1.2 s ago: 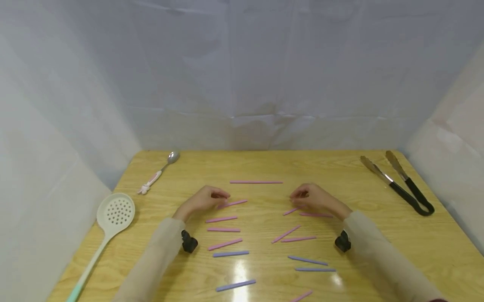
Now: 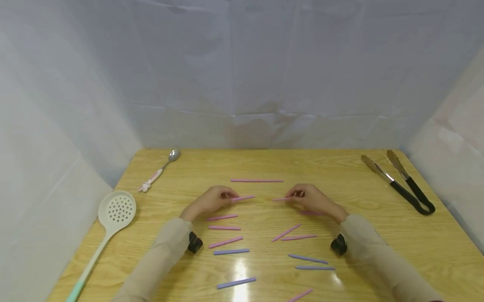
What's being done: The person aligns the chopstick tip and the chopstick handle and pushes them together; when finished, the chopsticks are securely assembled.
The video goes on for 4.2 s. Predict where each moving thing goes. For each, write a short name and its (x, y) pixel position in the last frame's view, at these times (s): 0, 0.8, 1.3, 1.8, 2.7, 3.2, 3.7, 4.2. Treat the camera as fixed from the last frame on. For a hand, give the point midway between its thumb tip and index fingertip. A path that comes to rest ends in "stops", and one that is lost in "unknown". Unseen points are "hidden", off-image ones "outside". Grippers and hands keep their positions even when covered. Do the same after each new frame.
pink chopstick handle: (240, 199) (249, 197) (250, 195) (250, 194) (253, 193) (254, 190) (248, 188) (243, 185)
pink chopstick tip: (286, 199) (276, 196) (274, 194) (273, 194) (276, 193) (276, 190) (272, 188) (268, 184)
left hand: (230, 198) (238, 197) (240, 195) (241, 194) (244, 194) (245, 190) (238, 187) (232, 184)
right hand: (280, 198) (273, 195) (269, 193) (268, 193) (270, 192) (271, 190) (271, 186) (266, 183)

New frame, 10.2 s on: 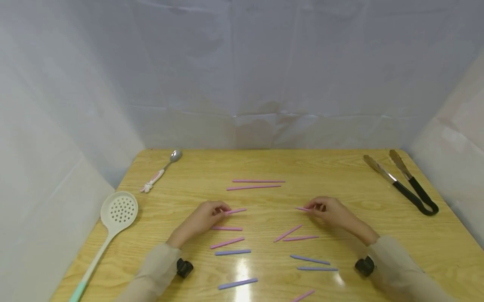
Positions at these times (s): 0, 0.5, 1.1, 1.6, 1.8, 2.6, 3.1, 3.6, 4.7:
pink chopstick handle: (231, 212) (245, 211) (253, 212) (255, 213) (254, 213) (255, 212) (256, 212) (255, 209) (254, 207)
pink chopstick tip: (311, 210) (293, 211) (284, 212) (283, 212) (282, 212) (281, 212) (282, 212) (281, 210) (279, 206)
left hand: (224, 211) (236, 210) (243, 212) (244, 213) (243, 213) (247, 211) (249, 211) (249, 208) (243, 205)
right hand: (299, 208) (282, 210) (275, 211) (275, 211) (276, 211) (274, 211) (275, 212) (274, 210) (275, 206)

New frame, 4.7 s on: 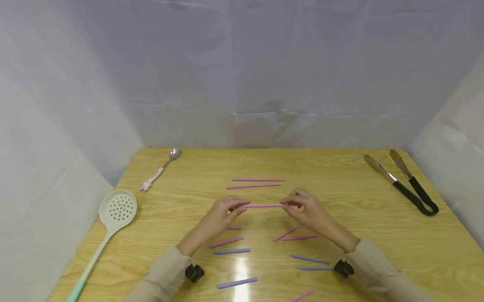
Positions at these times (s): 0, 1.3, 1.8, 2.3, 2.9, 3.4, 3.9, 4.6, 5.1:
pink chopstick handle: (253, 206) (248, 196) stops
pink chopstick tip: (279, 206) (275, 196) stops
left hand: (242, 204) (240, 195) (240, 196) (240, 193) (239, 194) (237, 193) (230, 197) (223, 215) (222, 222)
right hand: (275, 205) (274, 195) (273, 195) (273, 193) (272, 194) (274, 193) (278, 200) (281, 219) (280, 229)

